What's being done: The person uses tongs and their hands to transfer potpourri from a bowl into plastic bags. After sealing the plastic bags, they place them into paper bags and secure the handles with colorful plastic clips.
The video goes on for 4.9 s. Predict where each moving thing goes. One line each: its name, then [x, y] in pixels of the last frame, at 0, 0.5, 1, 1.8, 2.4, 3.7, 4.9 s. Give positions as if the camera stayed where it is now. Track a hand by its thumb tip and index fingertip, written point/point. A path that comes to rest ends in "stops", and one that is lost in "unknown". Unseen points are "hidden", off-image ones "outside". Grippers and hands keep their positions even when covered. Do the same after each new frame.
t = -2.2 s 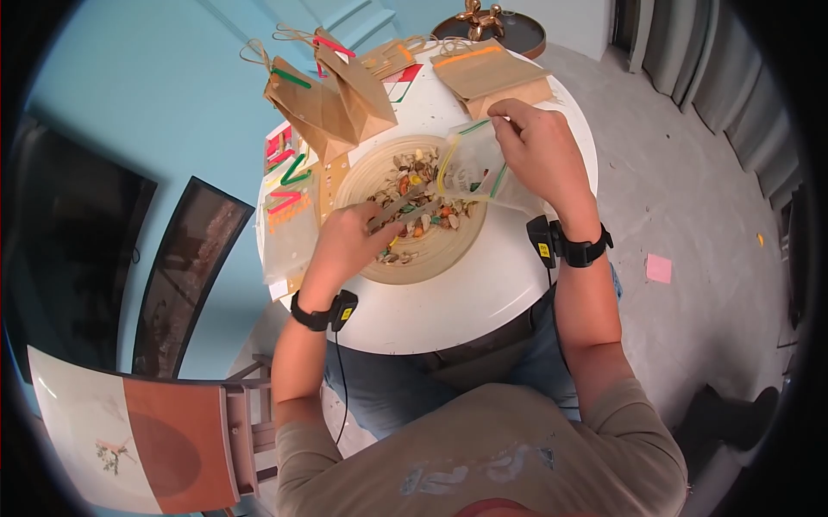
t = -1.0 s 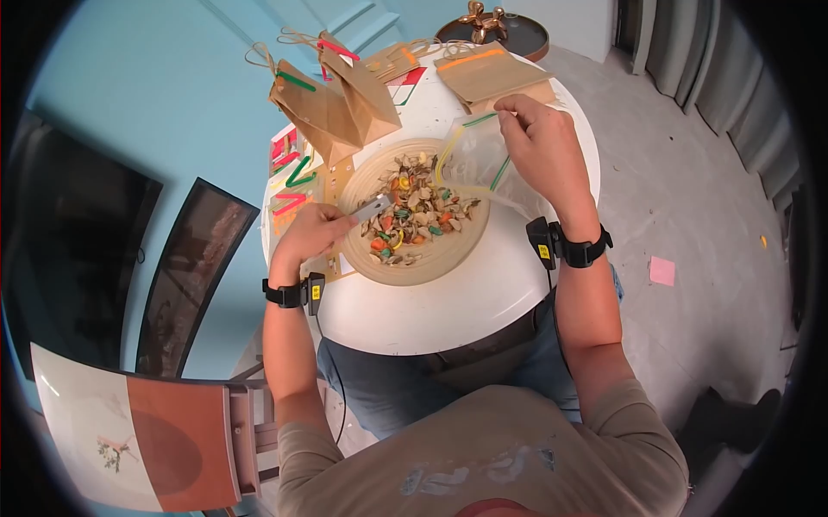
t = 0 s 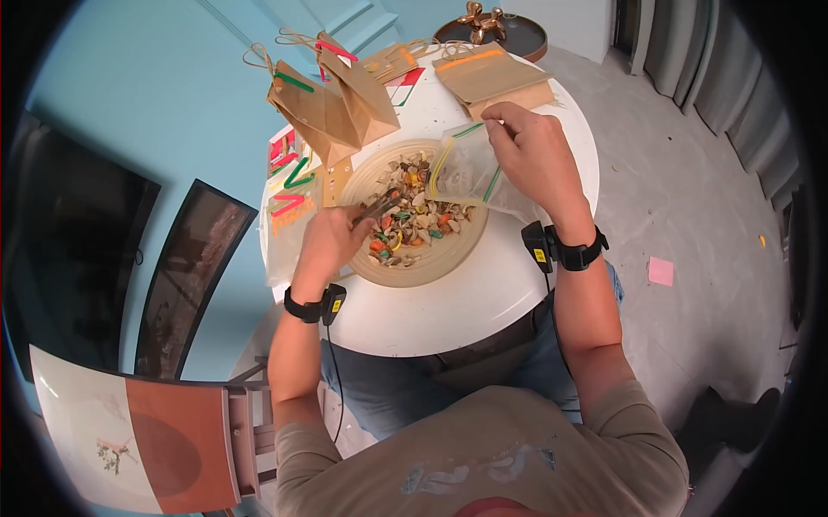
metal tongs: [375, 209] [361, 205] [377, 206] [364, 234] [375, 229] [365, 203] [359, 215]
clear zip bag with green and yellow seal: [477, 172] [462, 191] [463, 190] hidden hidden [465, 186] [466, 188]
left hand: [370, 222]/[359, 221] [354, 222]/[343, 219] [372, 223]/[358, 225] [355, 246]/[343, 253] [367, 242]/[357, 248] [356, 222]/[340, 230] [346, 233]/[338, 238]
right hand: [493, 124]/[488, 119] [464, 146]/[458, 143] [472, 143]/[465, 142] unknown

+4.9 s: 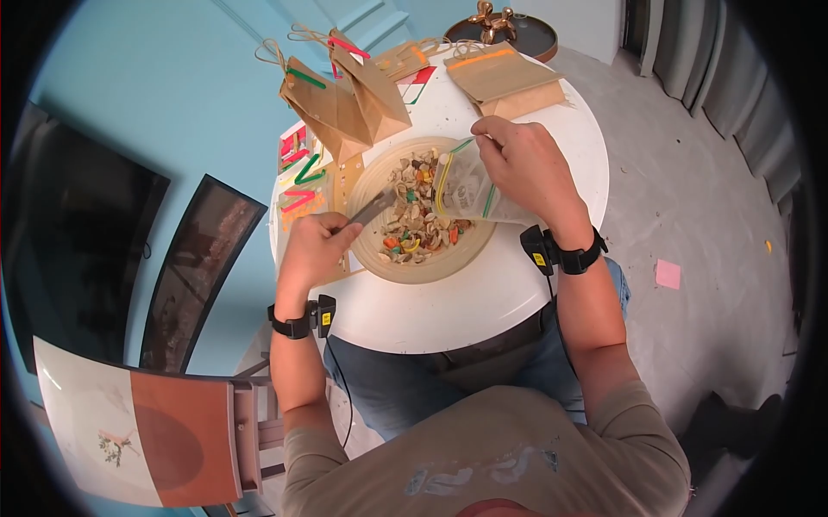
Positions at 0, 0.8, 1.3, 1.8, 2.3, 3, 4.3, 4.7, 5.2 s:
metal tongs: [370, 211] [370, 185] [383, 191] [403, 199] [391, 205] [422, 181] [403, 221] [400, 211] [387, 207]
clear zip bag with green and yellow seal: [477, 185] [487, 175] [487, 173] [485, 174] [486, 173] [478, 185] hidden [491, 172] [487, 177]
left hand: [357, 229]/[348, 234] [361, 196]/[347, 214] [376, 194]/[364, 213] [397, 204]/[390, 213] [383, 212]/[375, 222] [413, 193]/[393, 195] [410, 236]/[389, 229] [403, 224]/[387, 222] [380, 221]/[371, 222]
right hand: [487, 138]/[479, 136] [501, 128]/[496, 124] [500, 126]/[496, 124] [499, 128]/[495, 125] [500, 128]/[495, 125] [487, 137]/[480, 132] unknown

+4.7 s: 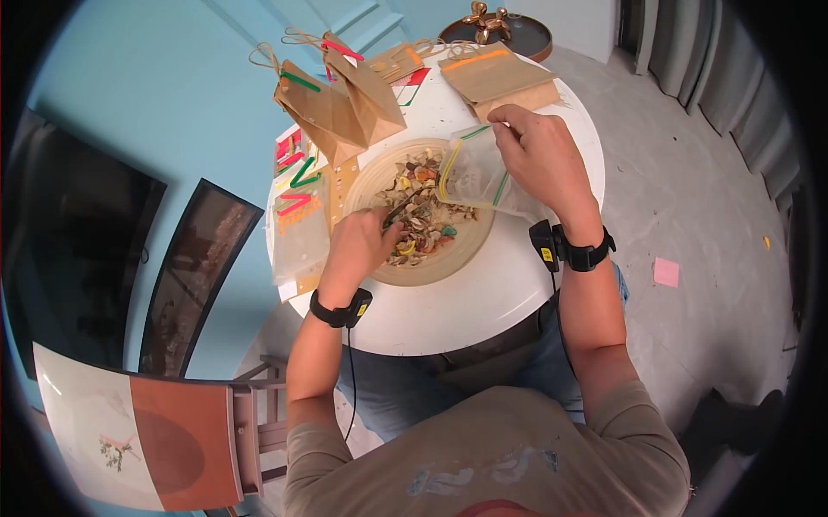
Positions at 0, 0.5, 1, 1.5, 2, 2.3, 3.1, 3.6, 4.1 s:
metal tongs: [396, 213] [383, 210] [417, 202] [421, 147] [399, 176] [417, 190] [389, 217] [391, 218] [378, 209]
clear zip bag with green and yellow seal: [486, 173] [482, 178] [478, 189] [497, 161] [495, 162] [493, 163] [495, 164] [487, 171] [470, 186]
left hand: [399, 226]/[383, 225] [376, 223]/[367, 224] [407, 220]/[392, 212] [417, 160]/[393, 168] [400, 194]/[374, 198] [423, 202]/[398, 202] [397, 230]/[377, 229] [395, 225]/[381, 232] [372, 226]/[360, 228]
right hand: [501, 126]/[495, 122] [495, 132]/[487, 127] [481, 142]/[472, 140] [523, 114]/[517, 109] [521, 114]/[516, 111] [515, 115]/[509, 111] [517, 116]/[510, 112] [503, 124]/[497, 119] [478, 140]/[471, 137]

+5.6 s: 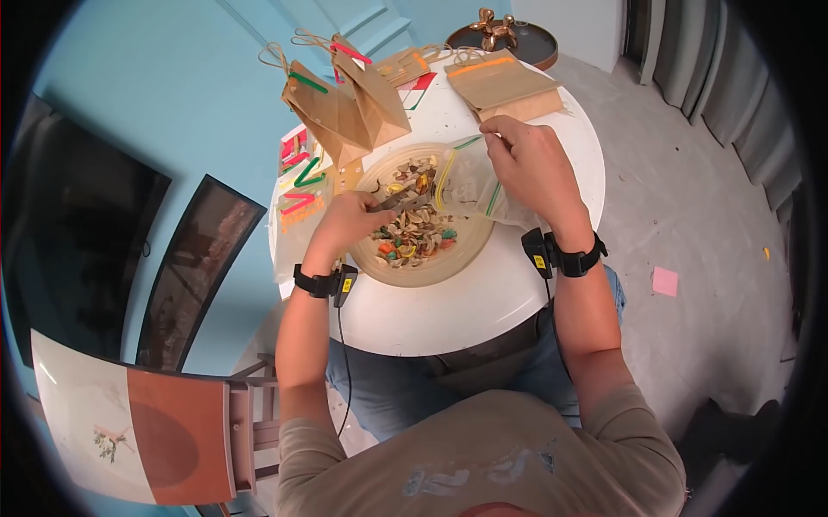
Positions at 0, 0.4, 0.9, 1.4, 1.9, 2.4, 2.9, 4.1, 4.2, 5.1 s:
metal tongs: [395, 202] [396, 204] [375, 201] [429, 200] [343, 226] [344, 238] [354, 234] [364, 220] [365, 216] [382, 224]
clear zip bag with green and yellow seal: [480, 182] [482, 182] [479, 183] [479, 189] [472, 184] [496, 185] [502, 180] [470, 193] stops
left hand: [391, 215]/[375, 221] [394, 214]/[382, 217] [364, 216]/[354, 218] [417, 218]/[400, 211] [335, 238]/[325, 250] [355, 244]/[339, 250] [359, 241]/[345, 243] [363, 231]/[356, 236] [363, 229]/[355, 235] [367, 236]/[359, 251]
right hand: [496, 138]/[488, 134] [500, 138]/[492, 133] [496, 138]/[488, 135] [492, 141]/[484, 137] [487, 142]/[483, 134] [502, 133]/[497, 123] [505, 135]/[501, 123] [478, 147]/[476, 139] stops

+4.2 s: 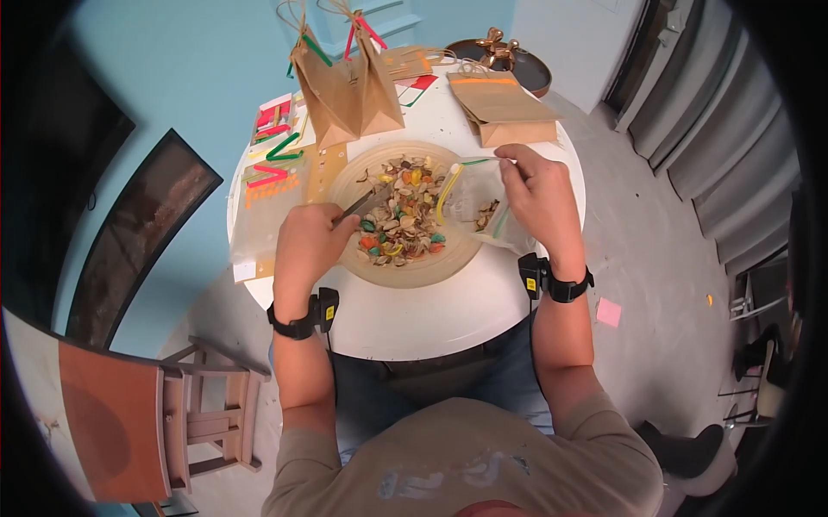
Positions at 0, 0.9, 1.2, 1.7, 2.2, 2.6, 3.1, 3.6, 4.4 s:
metal tongs: [360, 206] [373, 218] [388, 229] [395, 225] [370, 201] [452, 204] [331, 217] [369, 259] [381, 222]
left hand: [356, 220]/[343, 224] [354, 228]/[339, 242] [374, 240]/[356, 243] [382, 238]/[370, 239] [355, 219]/[339, 226] [424, 217]/[399, 216] [319, 232]/[299, 245] [373, 269]/[357, 254] [372, 233]/[357, 236]

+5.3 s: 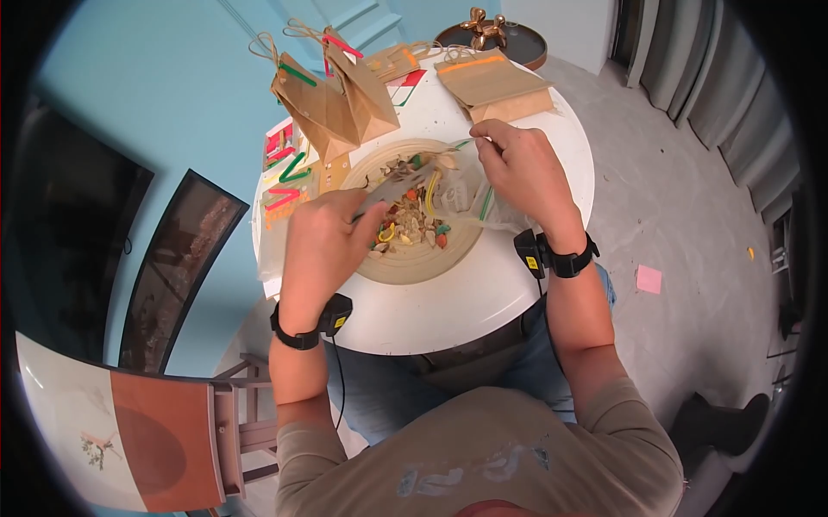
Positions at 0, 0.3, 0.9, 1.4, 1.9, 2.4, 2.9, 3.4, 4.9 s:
metal tongs: [392, 190] [421, 193] [382, 205] [384, 208] [339, 227] stops
clear zip bag with green and yellow seal: [470, 189] [472, 188] [472, 181] [470, 183] [446, 308] [433, 347] [428, 302] [400, 267] [413, 271]
left hand: [380, 209]/[364, 202] [417, 221]/[398, 208] [380, 223]/[360, 226] [393, 228]/[364, 206] [400, 315]/[394, 261] [398, 354]/[386, 331] [383, 316]/[378, 296] [351, 272]/[340, 272] [364, 248]/[355, 230]
right hand: [486, 142]/[478, 138] [487, 140]/[480, 130] [493, 132]/[486, 126] [494, 136]/[485, 127] [453, 232]/[431, 229] [422, 282]/[398, 284] [404, 233]/[386, 235] [435, 261]/[424, 228] [425, 214]/[429, 210]

